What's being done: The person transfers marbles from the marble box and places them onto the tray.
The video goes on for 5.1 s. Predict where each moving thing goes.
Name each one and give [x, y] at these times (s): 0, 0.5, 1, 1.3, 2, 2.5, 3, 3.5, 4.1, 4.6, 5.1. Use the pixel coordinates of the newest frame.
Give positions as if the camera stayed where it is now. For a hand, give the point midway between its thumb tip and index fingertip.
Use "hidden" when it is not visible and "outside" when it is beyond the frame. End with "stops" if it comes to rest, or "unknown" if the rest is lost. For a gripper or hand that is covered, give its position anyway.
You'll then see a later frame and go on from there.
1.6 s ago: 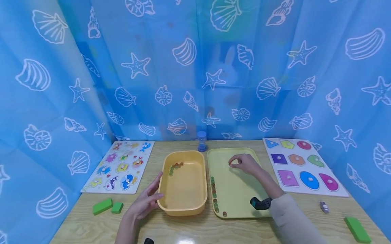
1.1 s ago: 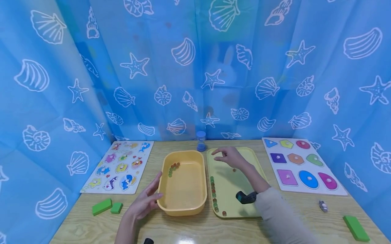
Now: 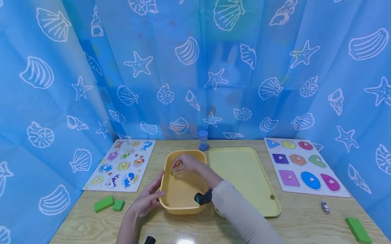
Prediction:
green glass marble: [172, 174] [220, 157] [270, 191] stops
green glass marble: hidden [172, 173] [172, 173] [172, 173] [173, 174] [202, 151] [239, 167] [237, 172] [229, 187] stops
green glass marble: hidden hidden hidden hidden hidden hidden [172, 173] [172, 173] [173, 175] [197, 158] [236, 167]
right hand: [177, 167] [221, 156] [229, 156] [196, 153] [177, 171] [205, 151] [238, 165] [193, 155] [176, 172] [200, 157] [236, 166]

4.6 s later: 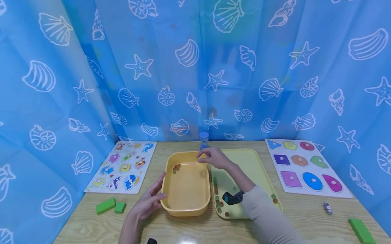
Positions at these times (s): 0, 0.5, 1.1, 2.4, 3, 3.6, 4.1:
green glass marble: [198, 159] [237, 168] [221, 192] [221, 192] [221, 192] hidden hidden
green glass marble: [174, 172] [174, 172] [174, 172] [208, 158] [235, 174] stops
right hand: [201, 158] [237, 166] [188, 158] [210, 157] [233, 162] [181, 165] [175, 178]

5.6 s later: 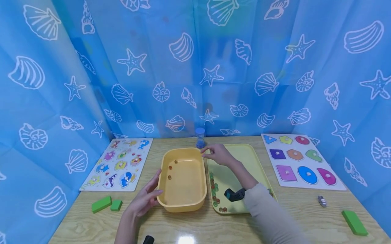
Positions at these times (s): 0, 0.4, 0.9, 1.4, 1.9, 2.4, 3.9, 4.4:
orange glass marble: [176, 161] [176, 161] [173, 162] [175, 156] [225, 161] hidden hidden hidden
right hand: [204, 153] [179, 159] [175, 163] [180, 155] [226, 159] [209, 154] [174, 161] [174, 166]

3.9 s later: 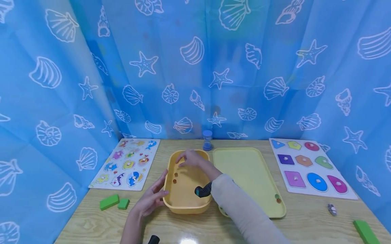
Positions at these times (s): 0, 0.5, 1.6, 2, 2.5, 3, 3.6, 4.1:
orange glass marble: [176, 174] [177, 169] [233, 161] [233, 171] stops
orange glass marble: [175, 181] [175, 181] [175, 181] [175, 181] [175, 181] [175, 181] [180, 173] [237, 163]
right hand: [181, 163] [181, 168] [231, 159] [232, 160] [199, 152] [181, 168] [184, 170] [235, 161]

